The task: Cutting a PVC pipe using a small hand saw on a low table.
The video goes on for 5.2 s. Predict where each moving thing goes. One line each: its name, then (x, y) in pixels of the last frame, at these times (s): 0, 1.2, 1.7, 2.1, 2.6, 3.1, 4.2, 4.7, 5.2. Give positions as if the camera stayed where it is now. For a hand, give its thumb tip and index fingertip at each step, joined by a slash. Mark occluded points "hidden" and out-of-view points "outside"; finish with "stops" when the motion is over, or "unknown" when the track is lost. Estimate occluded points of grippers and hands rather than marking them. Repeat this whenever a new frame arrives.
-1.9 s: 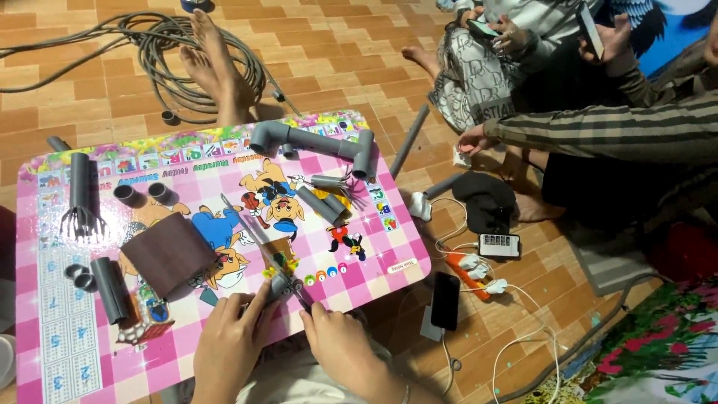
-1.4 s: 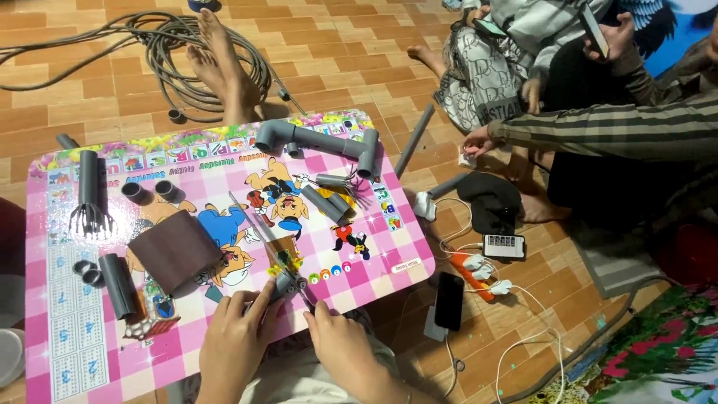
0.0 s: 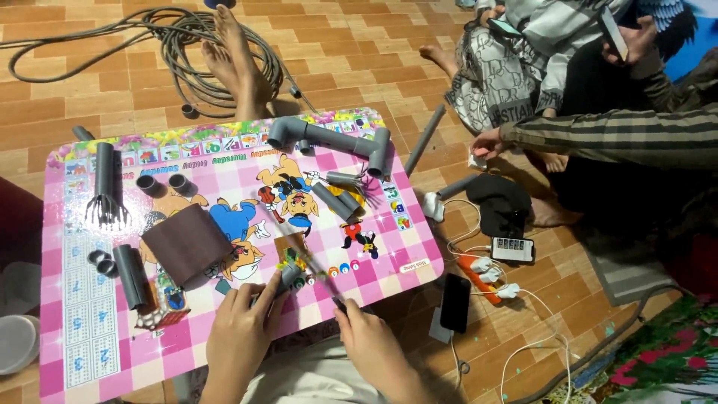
small hand saw with black handle: (313, 267) (303, 272) (287, 255) (311, 281) (305, 277) (293, 264) (275, 249) (295, 260) (286, 254)
right hand: (336, 317)/(339, 311) (333, 339)/(343, 329) (317, 315)/(327, 318) (345, 346)/(355, 329) (339, 343)/(347, 328) (322, 326)/(328, 320) (303, 303)/(313, 305) (318, 324)/(330, 331) (310, 315)/(322, 329)

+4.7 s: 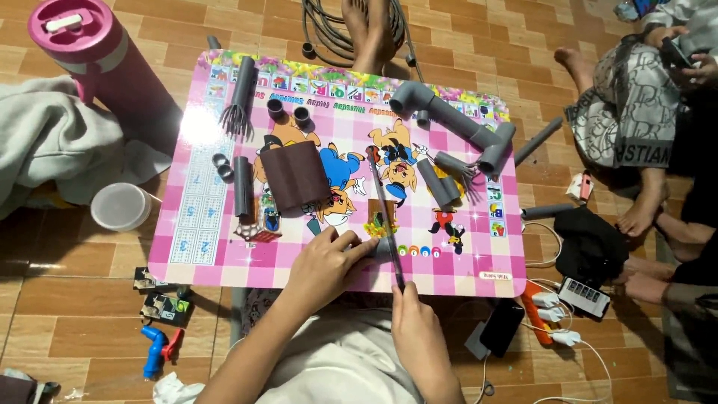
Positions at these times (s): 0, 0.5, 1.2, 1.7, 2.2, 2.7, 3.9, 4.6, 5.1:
small hand saw with black handle: (388, 226) (384, 216) (383, 212) (395, 257) (384, 215) (384, 213) (383, 202) stops
short gray PVC pipe: (375, 250) (374, 244) (375, 250) (370, 233) (372, 239) (377, 239) (377, 241) (362, 248) (364, 244)
left hand: (359, 254)/(375, 240) (360, 252)/(372, 234) (356, 258)/(372, 239) (363, 244)/(367, 221) (369, 247)/(370, 227) (368, 249)/(375, 229) (370, 252)/(378, 232) (353, 248)/(334, 258) (344, 246)/(331, 267)
right hand: (393, 293)/(400, 304) (390, 282)/(395, 299) (390, 279)/(397, 293) (410, 333)/(422, 325) (393, 279)/(394, 288) (394, 277)/(397, 291) (392, 270)/(397, 271) stops

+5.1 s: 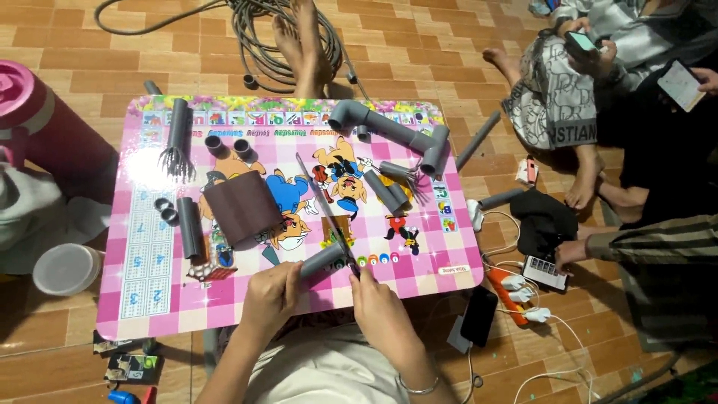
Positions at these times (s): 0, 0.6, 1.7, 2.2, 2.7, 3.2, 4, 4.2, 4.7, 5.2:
small hand saw with black handle: (330, 220) (330, 222) (329, 224) (334, 229) (342, 246) (362, 273) (356, 272) (347, 260) (348, 272) (344, 255)
short gray PVC pipe: (316, 263) (311, 266) (328, 257) (333, 259) (328, 258) (332, 256) (332, 256) (330, 261) (321, 254) (329, 264)
left hand: (296, 268)/(287, 291) (329, 285)/(308, 245) (319, 264)/(323, 249) (325, 269)/(328, 254) (322, 264)/(327, 252) (322, 263)/(325, 250) (324, 263)/(325, 251) (325, 270)/(327, 256) (316, 264)/(316, 250) (326, 273)/(324, 261)
right hand: (350, 284)/(357, 279) (350, 284)/(355, 272) (351, 283)/(353, 287) (356, 290)/(366, 302) (365, 309)/(376, 318) (390, 338)/(399, 331) (380, 341)/(389, 332) (360, 319)/(366, 323) (375, 342)/(385, 342) (357, 319)/(364, 322)

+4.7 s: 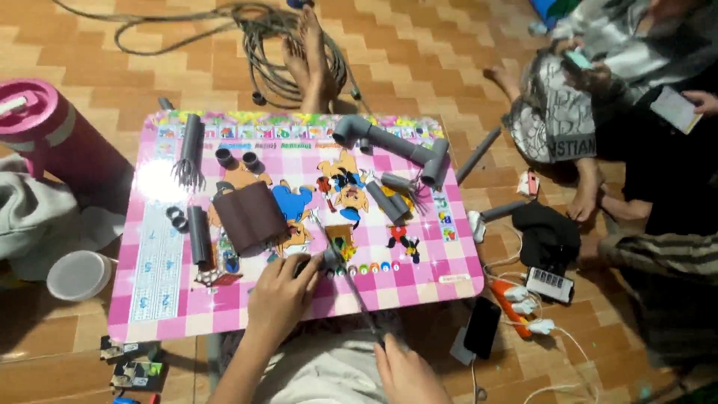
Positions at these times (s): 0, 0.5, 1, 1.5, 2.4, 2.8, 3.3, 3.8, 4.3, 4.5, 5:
small hand saw with black handle: (349, 281) (344, 263) (350, 260) (355, 274) (345, 265) (346, 264) (340, 246) (345, 271) (343, 262) (347, 271) (340, 259)
short gray PVC pipe: (322, 261) (330, 272) (333, 264) (332, 259) (331, 261) (331, 261) (332, 261) (324, 253) (333, 271) (329, 265) (329, 271)
right hand: (375, 349)/(385, 351) (357, 326)/(364, 330) (365, 325)/(370, 332) (368, 338)/(373, 335) (362, 331)/(368, 333) (363, 329)/(371, 333) (350, 304)/(358, 315) (360, 342)/(371, 330) (356, 323)/(364, 328) (361, 339)/(373, 333) (353, 319)/(359, 327)

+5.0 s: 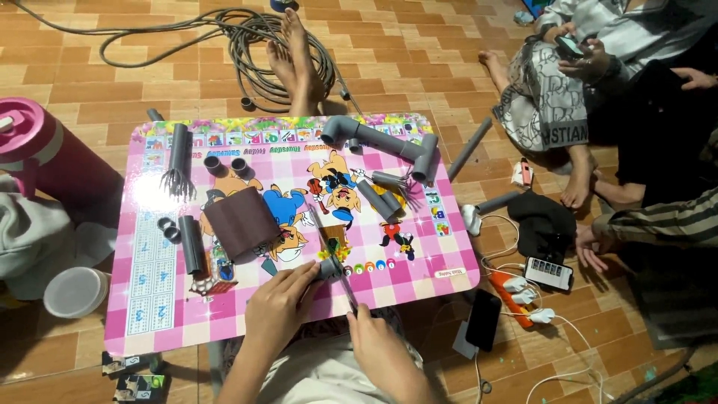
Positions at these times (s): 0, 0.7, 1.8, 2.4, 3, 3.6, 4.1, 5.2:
small hand saw with black handle: (333, 259) (334, 265) (343, 260) (343, 264) (341, 259) (339, 265) (347, 279) (339, 255)
left hand: (317, 283)/(317, 266) (310, 290)/(317, 269) (309, 286)/(326, 270) (295, 292)/(321, 265) (309, 297)/(326, 269) (306, 299)/(321, 272) (303, 285)/(313, 261) (322, 285)/(316, 266)
right hand: (349, 318)/(356, 326) (352, 323)/(361, 323) (359, 328)/(369, 332) (357, 322)/(365, 327) (359, 322)/(368, 332) (357, 326)/(365, 334) (374, 342)/(382, 333) (357, 318)/(363, 323)

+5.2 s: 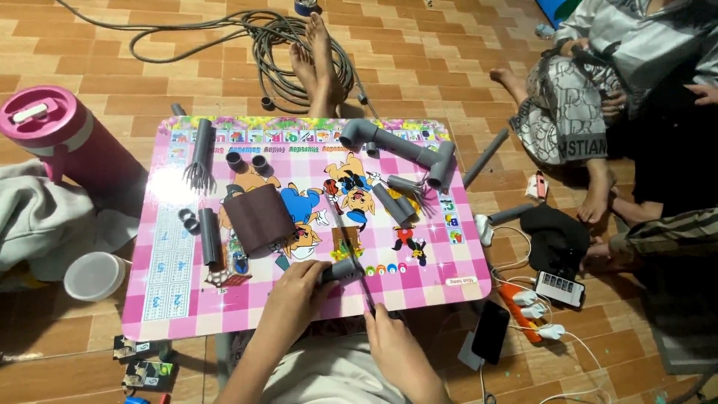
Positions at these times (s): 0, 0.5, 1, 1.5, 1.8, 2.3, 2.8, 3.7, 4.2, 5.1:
small hand saw with black handle: (352, 255) (348, 258) (348, 258) (351, 254) (352, 254) (352, 257) (349, 261) (362, 282) (355, 277) (351, 264)
left hand: (334, 283)/(329, 264) (334, 284)/(323, 273) (334, 284)/(321, 272) (338, 277)/(321, 255) (324, 267)/(317, 276) (324, 266)/(319, 266) (337, 281)/(328, 263) (335, 273)/(325, 256) (336, 279)/(330, 260) (340, 284)/(334, 266)
right hand: (367, 318)/(372, 324) (363, 320)/(369, 324) (362, 320)/(369, 326) (362, 320)/(367, 328) (362, 321)/(369, 327) (360, 319)/(366, 325) (363, 317)/(367, 317) (400, 345)/(399, 335) (381, 343)/(390, 342) (361, 313)/(372, 319)

